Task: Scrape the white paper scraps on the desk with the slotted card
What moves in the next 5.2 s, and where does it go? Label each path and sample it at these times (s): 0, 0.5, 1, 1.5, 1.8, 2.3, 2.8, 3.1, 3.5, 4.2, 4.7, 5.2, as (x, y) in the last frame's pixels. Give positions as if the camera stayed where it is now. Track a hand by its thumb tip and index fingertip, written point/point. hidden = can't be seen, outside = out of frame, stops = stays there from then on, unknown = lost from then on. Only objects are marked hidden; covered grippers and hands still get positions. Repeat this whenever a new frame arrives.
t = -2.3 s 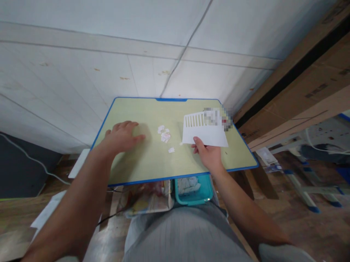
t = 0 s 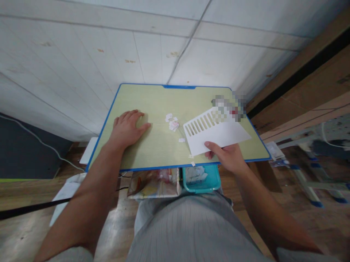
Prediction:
white slotted card: (214, 132) (218, 141) (216, 141) (210, 120) (217, 123) (224, 123) (223, 121) (223, 122) (220, 120) (221, 119) (220, 123) (218, 121)
white paper scrap: (182, 140) (182, 140) (182, 140) (182, 140) (188, 142) (195, 142) (195, 142) (195, 142) (194, 142) (194, 142) (191, 140) (191, 140)
white paper scrap: (191, 156) (188, 160) (190, 167) hidden hidden hidden hidden hidden hidden hidden hidden hidden
left hand: (147, 124)/(144, 115) (146, 123)/(142, 115) (147, 124)/(143, 115) (147, 124)/(144, 115) (147, 124)/(143, 116) (147, 124)/(143, 115) (148, 122)/(146, 117) (184, 144)/(187, 141) (189, 151)/(191, 144) stops
right hand: (202, 141)/(208, 152) (204, 151)/(208, 163) (205, 150)/(211, 161) (197, 130)/(200, 140) (202, 133)/(207, 144) (210, 133)/(214, 140) (209, 130)/(211, 137) (208, 130)/(210, 139) (207, 127)/(208, 134) (207, 129)/(210, 136) (207, 130)/(209, 139) (205, 128)/(206, 137)

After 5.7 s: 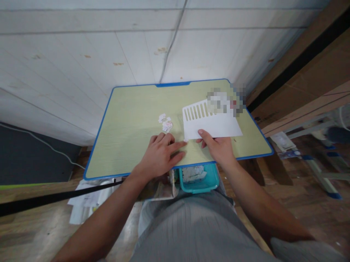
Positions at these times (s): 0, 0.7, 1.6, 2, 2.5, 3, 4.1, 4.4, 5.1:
white slotted card: (210, 121) (207, 119) (208, 119) (211, 119) (219, 127) (223, 128) (214, 132) (220, 139) (221, 117)
white paper scrap: (186, 140) hidden (181, 138) (182, 140) (190, 147) (197, 163) (197, 163) (198, 165) hidden
white paper scrap: hidden hidden (178, 141) (174, 134) (174, 134) (181, 139) (190, 156) hidden hidden
left hand: (183, 152)/(185, 144) (182, 152)/(184, 144) (175, 143)/(176, 140) (170, 141)/(171, 133) (174, 144)/(176, 139) (177, 146)/(180, 141) (177, 147)/(179, 139) (176, 147)/(178, 139) (176, 148)/(176, 142)
right hand: (197, 129)/(200, 137) (194, 128)/(198, 134) (195, 128)/(199, 134) (196, 129)/(200, 135) (203, 135)/(209, 143) (207, 137)/(213, 145) (201, 143)/(208, 151) (210, 150)/(216, 159) (204, 127)/(209, 134)

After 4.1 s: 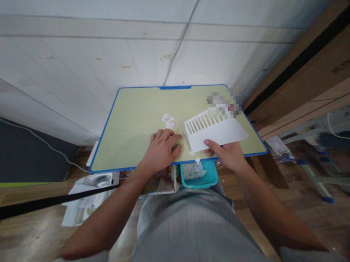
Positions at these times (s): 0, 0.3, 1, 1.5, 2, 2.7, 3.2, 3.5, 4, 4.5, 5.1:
white slotted card: (214, 131) (220, 137) (220, 117) (212, 113) (210, 116) (184, 133) (190, 130) (206, 116) (199, 121) (186, 133) (181, 109)
left hand: (178, 145)/(181, 138) (178, 146)/(179, 138) (177, 146)/(177, 141) (162, 145)/(158, 132) (143, 137)/(138, 125) (145, 137)/(141, 126) stops
right hand: (202, 140)/(208, 149) (211, 146)/(216, 156) (205, 126)/(209, 133) (199, 122)/(203, 126) (197, 125)/(202, 128) (172, 145)/(180, 154) (179, 141)/(186, 149) (191, 123)/(197, 129) (185, 133)/(192, 140) (173, 147)/(181, 157) (172, 120)/(174, 124)

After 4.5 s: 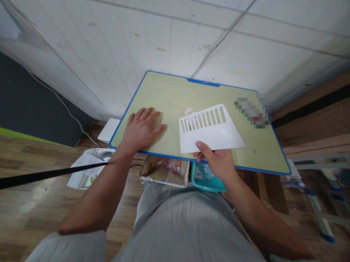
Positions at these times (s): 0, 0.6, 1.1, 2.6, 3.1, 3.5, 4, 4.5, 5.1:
white slotted card: (210, 131) (208, 105) (226, 110) (232, 111) (235, 131) (248, 133) (248, 142) (246, 143) (230, 113)
pile of white paper scraps: (190, 116) hidden hidden (203, 114) (208, 118) stops
white paper scrap: hidden hidden hidden (198, 125) (200, 141) (209, 139) (212, 157) hidden hidden
left hand: (163, 125)/(159, 114) (162, 125)/(160, 114) (162, 125)/(159, 114) (160, 125)/(159, 114) (160, 125)/(159, 114) (159, 124)/(157, 114) (159, 125)/(158, 114) (163, 121)/(161, 112) (173, 111)/(172, 105)
right hand: (194, 141)/(197, 153) (195, 114)/(196, 119) (216, 118)/(216, 120) (216, 117)/(216, 124) (219, 137)/(220, 149) (231, 135)/(228, 143) (230, 145)/(233, 156) (230, 147)/(234, 154) (214, 121)/(214, 128)

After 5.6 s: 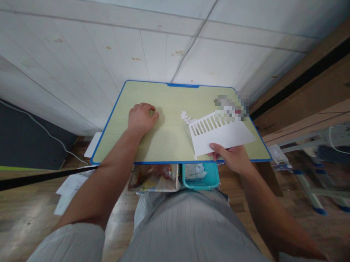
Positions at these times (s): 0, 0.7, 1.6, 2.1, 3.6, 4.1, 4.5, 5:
white slotted card: (220, 133) (233, 116) (222, 119) (228, 133) (235, 135) (234, 137) (235, 132) (220, 128)
white paper scrap: hidden hidden (193, 135) (198, 152) (206, 155) (207, 163) hidden hidden
right hand: (207, 143)/(214, 153) (216, 123)/(217, 130) (206, 129)/(208, 137) (213, 139)/(218, 150) (220, 143)/(228, 155) (221, 146)/(225, 157) (218, 138)/(223, 146) (205, 137)/(209, 142)

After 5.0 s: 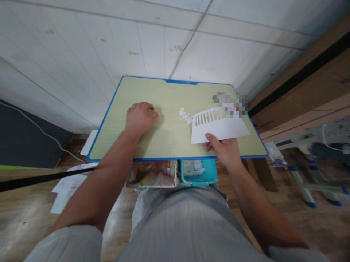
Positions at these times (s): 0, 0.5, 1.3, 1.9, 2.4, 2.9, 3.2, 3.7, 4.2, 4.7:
white slotted card: (218, 125) (205, 123) (197, 129) (193, 132) (224, 120) (214, 99) (201, 95) (196, 90) (196, 97) (188, 110)
left hand: (155, 113)/(155, 110) (155, 113)/(155, 111) (154, 112)/(154, 110) (152, 109)/(153, 108) (153, 109)/(153, 108) (156, 101)/(155, 100) (161, 100)/(162, 99) (162, 101)/(164, 100) (163, 101)/(165, 100) (164, 99)/(166, 100)
right hand: (204, 133)/(208, 139) (189, 133)/(194, 140) (183, 141)/(188, 148) (183, 143)/(188, 145) (210, 125)/(212, 124) (205, 105)/(206, 109) (194, 103)/(198, 111) (186, 99)/(189, 106) (184, 108)/(191, 115) (175, 128)/(185, 136)

